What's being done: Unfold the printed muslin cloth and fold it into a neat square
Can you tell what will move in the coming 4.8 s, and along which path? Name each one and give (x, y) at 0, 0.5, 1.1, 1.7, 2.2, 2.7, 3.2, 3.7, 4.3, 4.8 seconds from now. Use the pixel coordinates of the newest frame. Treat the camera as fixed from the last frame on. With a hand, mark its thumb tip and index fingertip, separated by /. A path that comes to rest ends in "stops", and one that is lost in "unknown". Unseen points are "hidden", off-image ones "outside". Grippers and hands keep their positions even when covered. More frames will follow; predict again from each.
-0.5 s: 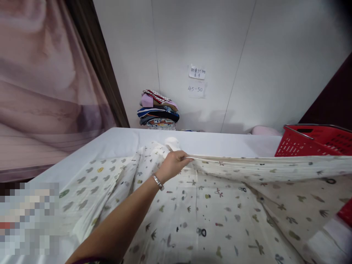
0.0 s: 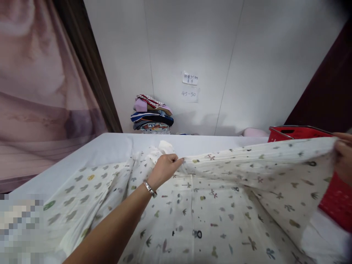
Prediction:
large white muslin cloth with small plant print: (212, 202) (215, 190) (212, 193) (204, 214) (207, 214) (206, 208) (209, 206) (207, 206) stops
left hand: (182, 159)/(175, 168) (180, 157)/(174, 166) (179, 163)/(178, 165) (173, 183)/(171, 186) (213, 185)/(213, 181) (210, 178)/(209, 181) (205, 173)/(205, 177) (206, 175)/(203, 181) (210, 187)/(206, 190) (211, 188)/(211, 190)

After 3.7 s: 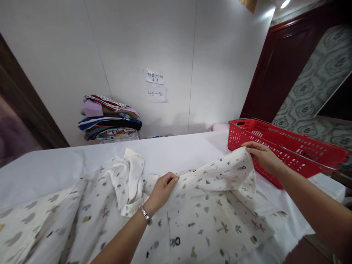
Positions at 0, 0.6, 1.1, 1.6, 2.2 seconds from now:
left hand: (178, 179)/(176, 185) (183, 189)/(179, 194) (184, 191)/(185, 192) (180, 191)/(175, 199) (176, 193)/(174, 199)
right hand: (245, 149)/(243, 147) (242, 147)/(239, 145) (244, 147)/(239, 144) (238, 147)/(234, 144) (242, 145)/(240, 142)

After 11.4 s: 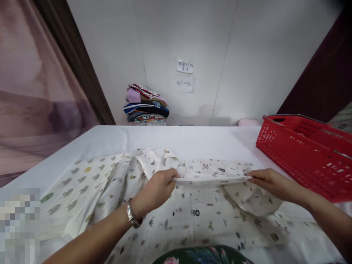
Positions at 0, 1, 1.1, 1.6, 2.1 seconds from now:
large white muslin cloth with small plant print: (201, 205) (200, 192) (197, 197) (181, 196) (199, 116)
left hand: (170, 180)/(177, 182) (133, 129)/(129, 129) unknown
right hand: (248, 180)/(250, 188) (310, 190)/(282, 187) (322, 214)/(284, 200) unknown

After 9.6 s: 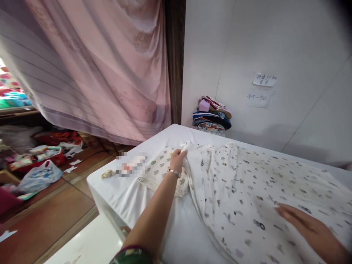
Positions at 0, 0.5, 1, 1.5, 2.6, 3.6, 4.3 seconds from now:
large white muslin cloth with small plant print: (264, 194) (248, 185) (240, 184) (232, 180) (223, 176) (226, 176) (243, 171)
left hand: (186, 151)/(185, 154) (179, 163)/(177, 164) (179, 161)/(180, 158) (171, 160)/(167, 156) (174, 159)/(175, 162) (180, 162)/(180, 162) (212, 203)/(217, 202)
right hand: (289, 216)/(279, 208) (189, 162)/(190, 161) (192, 166)/(194, 166) (204, 153)/(206, 150) (177, 164)/(176, 154) (192, 151)/(191, 146) (202, 148)/(203, 148)

